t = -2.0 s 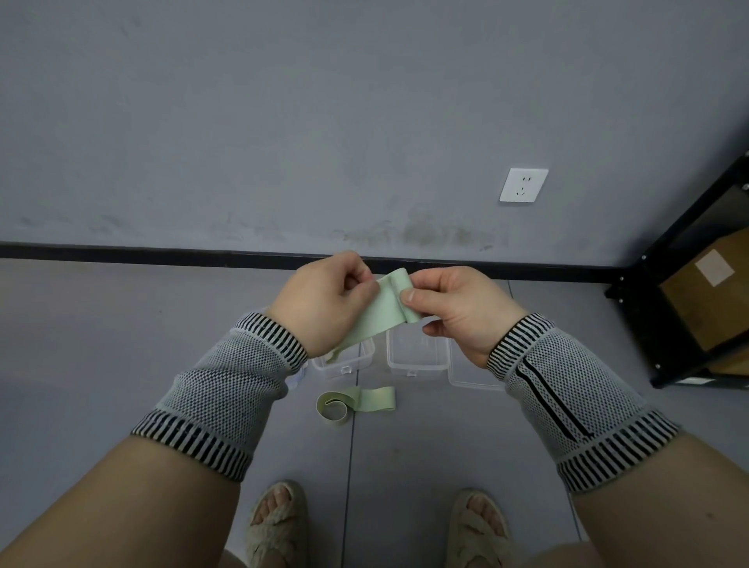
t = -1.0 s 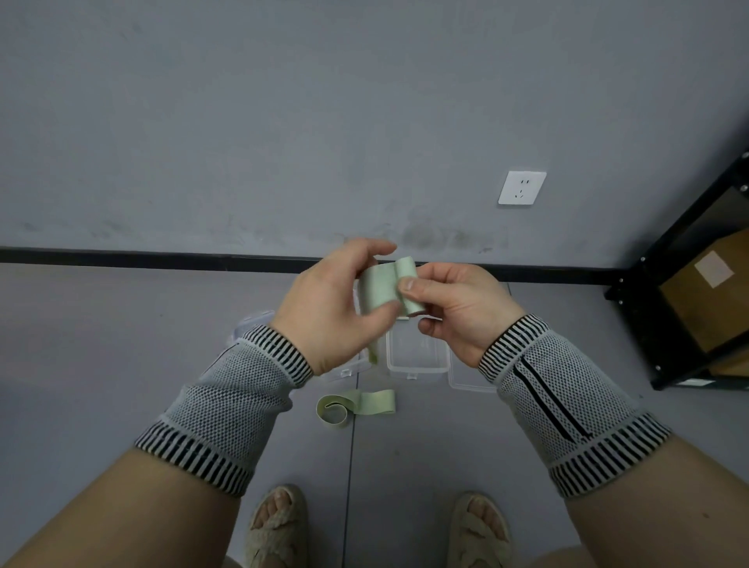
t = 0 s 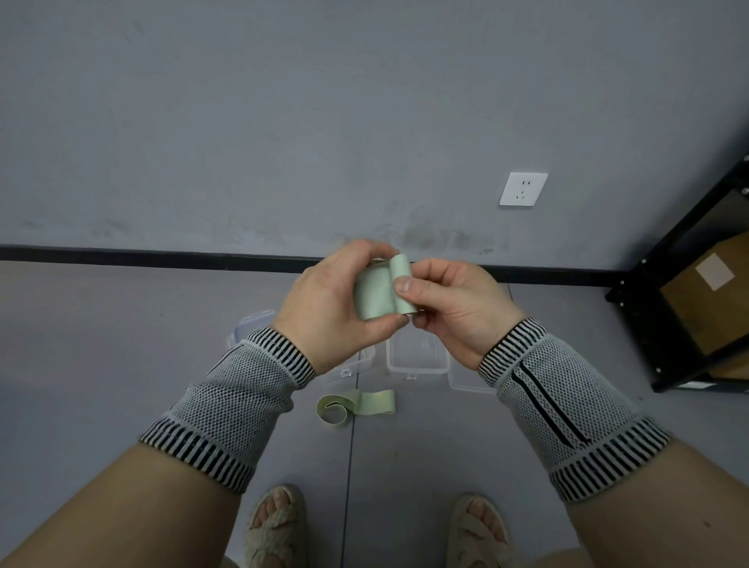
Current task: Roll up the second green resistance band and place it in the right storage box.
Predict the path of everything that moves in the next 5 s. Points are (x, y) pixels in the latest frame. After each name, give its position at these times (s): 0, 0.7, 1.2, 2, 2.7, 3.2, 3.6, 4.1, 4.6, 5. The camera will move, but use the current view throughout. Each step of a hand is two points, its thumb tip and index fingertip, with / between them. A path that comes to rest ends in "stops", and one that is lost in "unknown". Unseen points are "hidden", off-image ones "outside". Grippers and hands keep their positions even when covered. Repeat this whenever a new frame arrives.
green resistance band: (384, 288) (374, 280) (378, 280) (380, 278) (386, 304) (395, 303) (401, 291) (393, 298) (404, 282) (412, 284)
left hand: (410, 315)/(396, 257) (408, 300)/(387, 253) (411, 304)/(387, 248) (412, 299)/(384, 250) (386, 265)/(389, 258) (377, 265)/(373, 251) (377, 270)/(382, 266) (356, 242)/(377, 271) (380, 273)/(395, 265) (398, 277)/(385, 268)
right hand: (392, 283)/(395, 282) (390, 283)/(389, 273) (386, 283)/(401, 267) (382, 283)/(401, 265) (402, 281)/(411, 267) (396, 281)/(402, 258) (397, 276)/(417, 246) (402, 277)/(398, 266) (422, 263)/(413, 257) (421, 261)/(414, 256)

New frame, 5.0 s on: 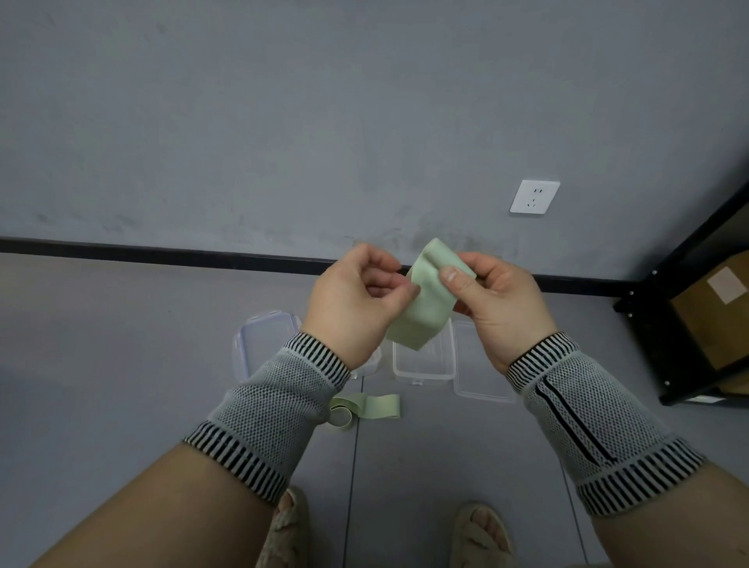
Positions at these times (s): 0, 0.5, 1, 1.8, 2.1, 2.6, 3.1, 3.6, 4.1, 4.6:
green resistance band: (428, 292) (418, 298) (407, 308) (398, 316) (401, 311) (412, 314) (425, 302) (399, 307) (387, 342) (395, 322)
left hand: (415, 284)/(402, 274) (409, 293)/(398, 299) (397, 293)/(385, 298) (394, 288)/(399, 248) (404, 277)/(406, 272) (410, 282)/(413, 268) (418, 287)/(410, 253) (382, 277)/(397, 261) (397, 316)/(390, 281) (381, 309)/(385, 290)
right hand: (438, 269)/(431, 263) (429, 276)/(421, 270) (429, 279)/(421, 279) (409, 290)/(415, 265) (405, 292)/(405, 269) (420, 286)/(414, 268) (429, 272)/(425, 258) (412, 284)/(413, 262) (395, 363)/(378, 285) (400, 358)/(404, 295)

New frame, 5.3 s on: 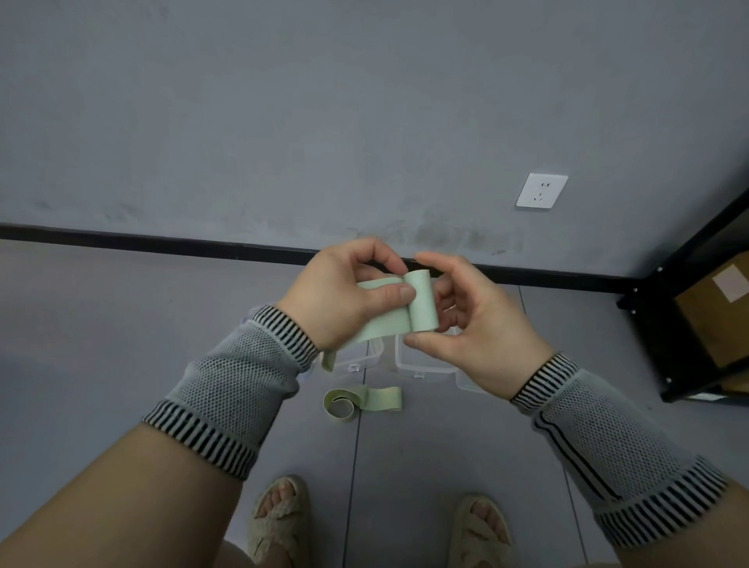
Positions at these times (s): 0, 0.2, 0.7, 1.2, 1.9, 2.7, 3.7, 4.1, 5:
green resistance band: (405, 307) (401, 314) (409, 303) (407, 313) (401, 305) (401, 302) (408, 296) (409, 293) (416, 291)
left hand: (412, 293)/(402, 278) (414, 302)/(400, 287) (419, 288)/(408, 271) (415, 298)/(414, 284) (411, 288)/(410, 274) (401, 275)/(395, 264) (397, 285)/(399, 258) (425, 282)/(400, 260) (407, 281)/(407, 250)
right hand: (399, 339)/(407, 258) (400, 354)/(398, 278) (407, 332)/(413, 254) (408, 342)/(415, 280) (407, 327)/(415, 264) (407, 337)/(411, 269) (413, 326)/(410, 278) (405, 323)/(405, 267) (423, 319)/(421, 273)

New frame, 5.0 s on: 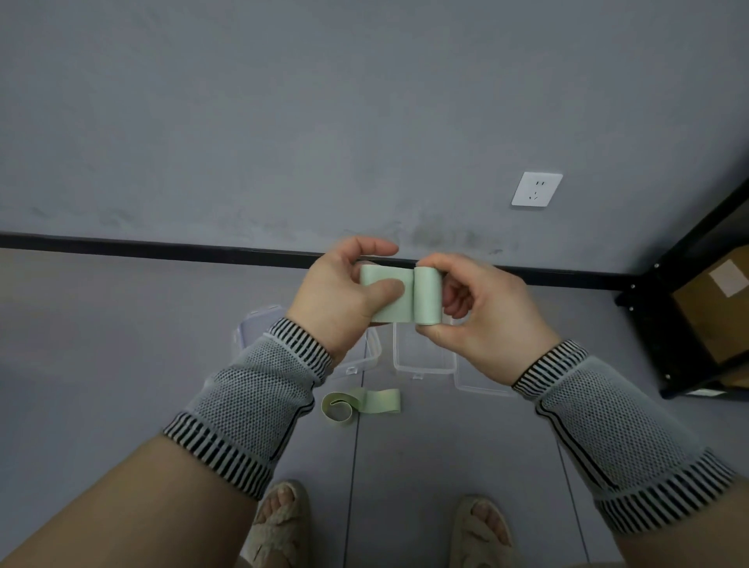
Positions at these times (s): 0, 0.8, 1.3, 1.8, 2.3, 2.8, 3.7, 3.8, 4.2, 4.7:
green resistance band: (408, 294) (407, 291) (417, 294) (416, 292) (415, 289) (413, 292) (419, 267) (419, 268) (416, 258) (429, 303)
left hand: (399, 284)/(398, 253) (393, 280)/(387, 254) (419, 285)/(406, 253) (411, 282)/(410, 255) (411, 282)/(413, 266) (415, 283)/(405, 271) (409, 269)/(404, 251) (411, 275)/(404, 256) (407, 259)/(400, 245) (400, 311)/(396, 286)
right hand: (416, 322)/(413, 276) (409, 324)/(414, 264) (416, 319)/(407, 262) (407, 324)/(412, 264) (400, 326)/(409, 255) (402, 318)/(406, 253) (433, 280)/(432, 263) (434, 281)/(432, 263) (430, 262)/(433, 252) (438, 304)/(439, 305)

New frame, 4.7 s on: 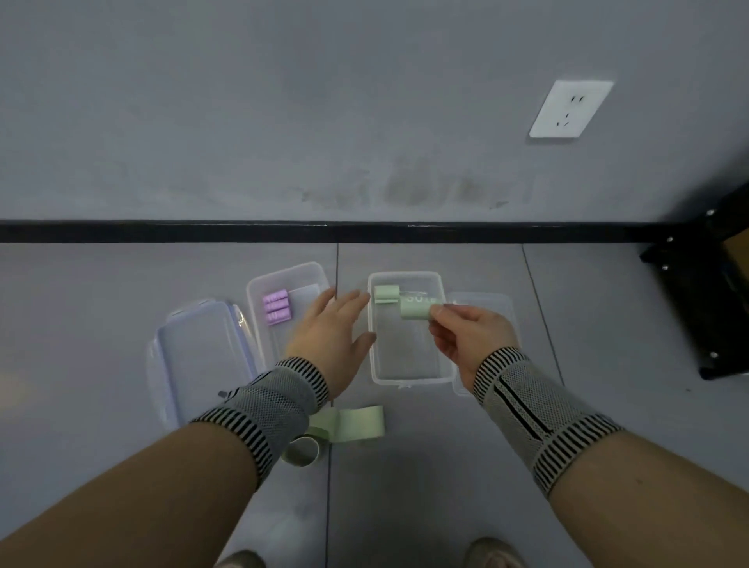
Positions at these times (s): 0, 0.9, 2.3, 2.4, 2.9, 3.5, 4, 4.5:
green resistance band: (418, 307) (389, 306) stops
right hand: (432, 310)/(433, 308) (398, 302)/(394, 308) (389, 307)/(398, 309) (388, 309)/(396, 312) (389, 303)/(398, 306) (388, 303)/(398, 302) (390, 303)/(397, 299) (381, 313)/(401, 290)

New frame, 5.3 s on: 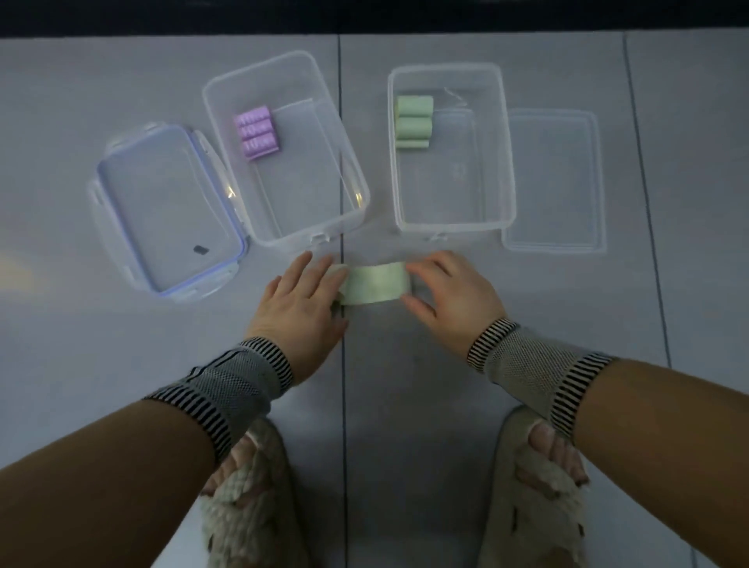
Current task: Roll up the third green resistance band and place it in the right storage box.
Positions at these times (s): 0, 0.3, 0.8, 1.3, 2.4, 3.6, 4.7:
green resistance band: (369, 283) (338, 289) (332, 306) (352, 109) hidden hidden hidden
left hand: (349, 313)/(341, 267) (313, 306)/(303, 262) (291, 292)/(293, 288) (170, 135)/(164, 167) unknown
right hand: (401, 295)/(410, 273) (371, 298)/(367, 253) (379, 271)/(387, 276) (497, 85)/(468, 131) unknown

